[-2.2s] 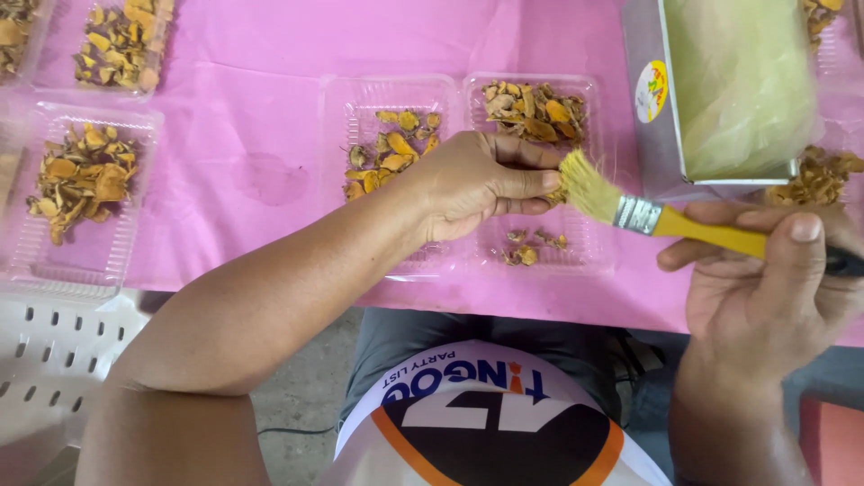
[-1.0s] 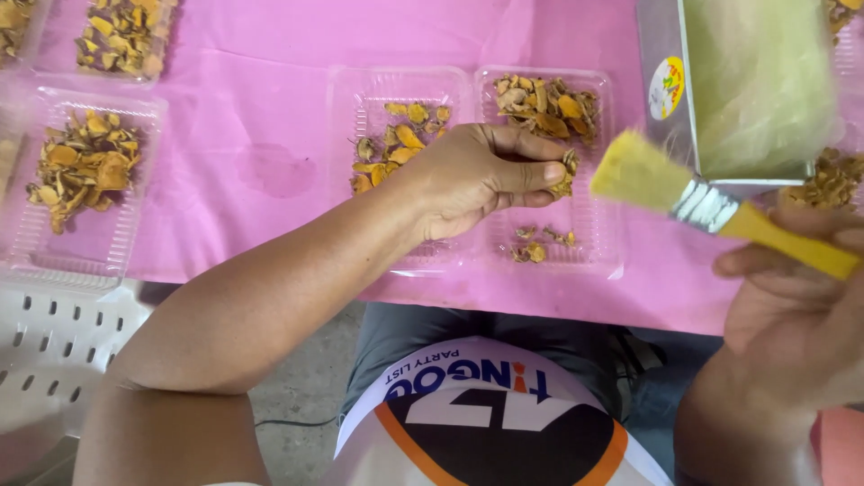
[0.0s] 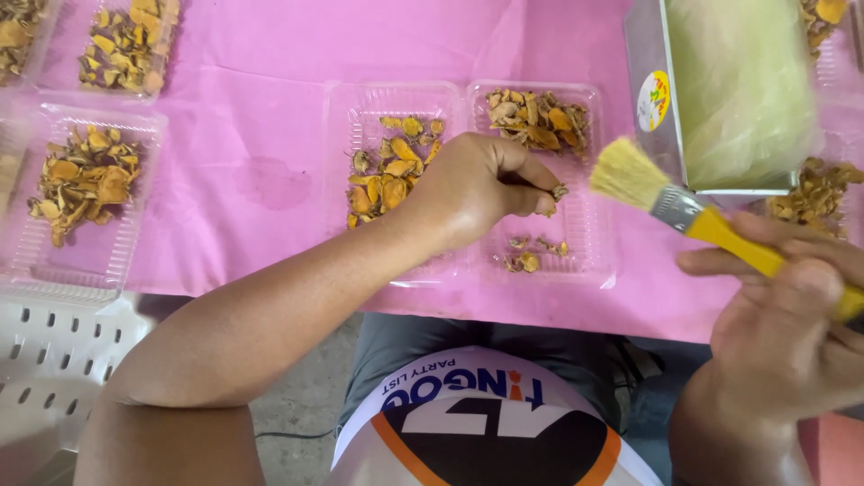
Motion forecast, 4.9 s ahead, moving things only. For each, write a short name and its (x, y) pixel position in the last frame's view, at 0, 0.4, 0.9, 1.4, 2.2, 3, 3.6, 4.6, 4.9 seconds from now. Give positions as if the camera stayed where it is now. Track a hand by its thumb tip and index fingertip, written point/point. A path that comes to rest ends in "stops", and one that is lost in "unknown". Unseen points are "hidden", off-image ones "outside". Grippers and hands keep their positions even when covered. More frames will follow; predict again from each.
yellow-handled paintbrush: (715, 229) (719, 260) (744, 270) (741, 265) (668, 242) (666, 242) (666, 243) (669, 249) (682, 245)
small bunch of dried turmeric slices: (558, 196) (573, 124) hidden hidden hidden hidden hidden hidden hidden
left hand: (553, 203)/(560, 192) (565, 135)/(577, 124) (511, 115)/(528, 125) (576, 172)/(565, 167) (556, 248)/(543, 258) (503, 267)/(500, 261) (515, 268)/(508, 264) (499, 272)/(509, 261) (525, 245)/(530, 254)
right hand: (824, 270)/(794, 246) (824, 283)/(795, 270) (855, 293)/(819, 280) (851, 287)/(819, 268) (700, 237)/(693, 241) (700, 239)/(698, 240) (701, 246)/(700, 246) (709, 243)/(701, 249) (749, 252)/(732, 248)

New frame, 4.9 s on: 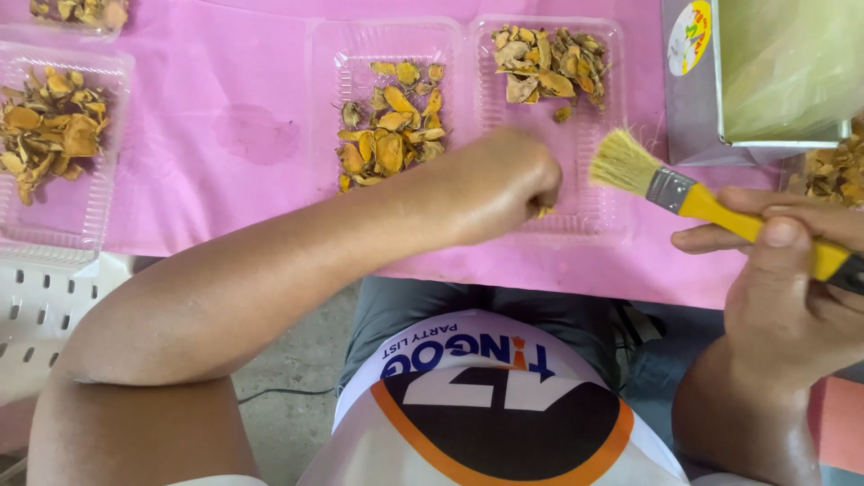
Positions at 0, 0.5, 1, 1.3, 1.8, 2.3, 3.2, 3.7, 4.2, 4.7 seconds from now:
yellow-handled paintbrush: (713, 209) (688, 248) (696, 226) (691, 234) (743, 224) (733, 227) (719, 229) (712, 215) stops
small bunch of dried turmeric slices: (544, 211) (558, 139) (564, 172) (551, 175) (562, 69) hidden hidden hidden hidden hidden
left hand: (537, 208)/(543, 218) (555, 162)/(558, 145) (561, 186)/(570, 175) (555, 185)/(566, 176) (561, 78)/(569, 72) (516, 69)/(508, 70) (541, 185)/(541, 200) (542, 180)/(544, 199) (522, 186)/(529, 202) (489, 226)/(495, 211)
right hand: (793, 218)/(770, 213) (777, 263)/(755, 247) (768, 237)/(739, 221) (773, 236)/(757, 222) (843, 253)/(824, 228) (828, 250)/(800, 235) (811, 248)/(786, 229) (790, 222)/(769, 212) (788, 219)/(770, 210) (784, 225)/(761, 219)

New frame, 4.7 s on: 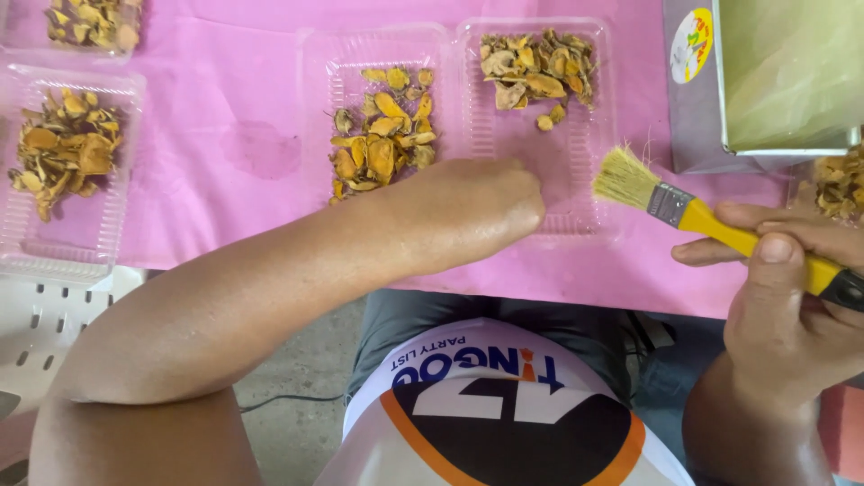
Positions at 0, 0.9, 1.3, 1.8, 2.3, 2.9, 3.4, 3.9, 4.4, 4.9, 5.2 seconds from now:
yellow-handled paintbrush: (710, 223) (678, 254) (734, 201) (753, 218) (774, 226) (810, 229) (726, 243) (684, 266) (658, 140) (630, 90) (593, 64)
clear clamshell container with dried slices: (455, 130) (455, 130) (455, 130) (455, 130) (455, 130) (455, 130) (455, 130) (455, 130) (460, 175) (515, 171) (513, 162)
small yellow turmeric slice: hidden (568, 140) (570, 112) hidden hidden hidden hidden hidden hidden hidden hidden
small dark dried scrap: (513, 215) (513, 215) (513, 215) (513, 215) hidden hidden (549, 80) hidden hidden hidden hidden
left hand: (490, 235)/(494, 222) (567, 146)/(572, 141) (568, 104)/(574, 113) (519, 91)/(509, 126) (465, 219)/(476, 236) (545, 213)/(528, 236) (558, 81)/(549, 93) outside/(423, 6) (356, 148)/(345, 157) (394, 247)/(365, 275) (330, 29)/(345, 41)
right hand: (791, 232)/(768, 226) (764, 267)/(731, 256) (827, 233)/(800, 214) (843, 246)/(821, 226) outside/(842, 230) outside (810, 257)/(788, 246) (727, 280)/(713, 261) (660, 157)/(660, 143) (627, 109)/(622, 93) (592, 90)/(587, 77)

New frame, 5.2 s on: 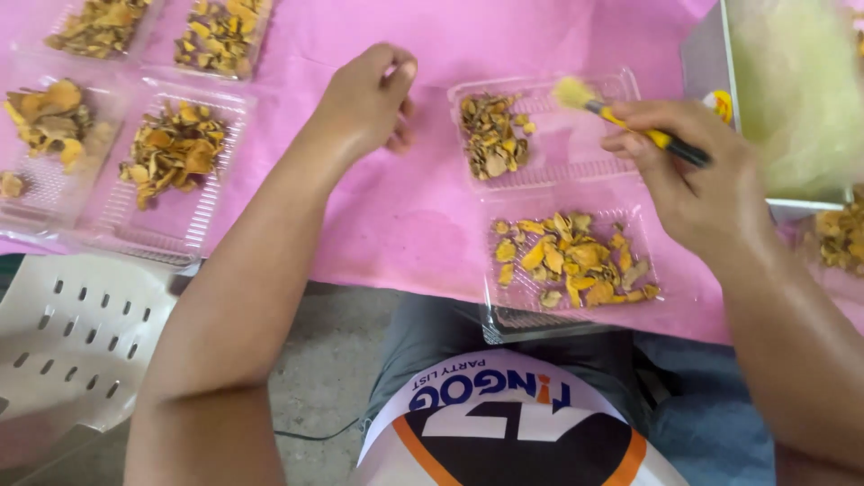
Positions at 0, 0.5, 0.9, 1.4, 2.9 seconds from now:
yellow-handled paintbrush: (626, 120) (717, 239) (708, 235) (636, 180) (634, 201)
clear clamshell container with dried slices: (560, 192) (548, 212) (543, 197) (546, 193) (557, 161)
left hand: (411, 75)/(417, 85) (415, 142)/(419, 144) (387, 210)/(383, 214) (408, 244)/(394, 279) (432, 174)/(434, 164)
right hand: (633, 137)/(627, 128) (736, 274)/(736, 266) (732, 270)/(740, 259) (644, 201)/(629, 193) (726, 173)/(746, 148)

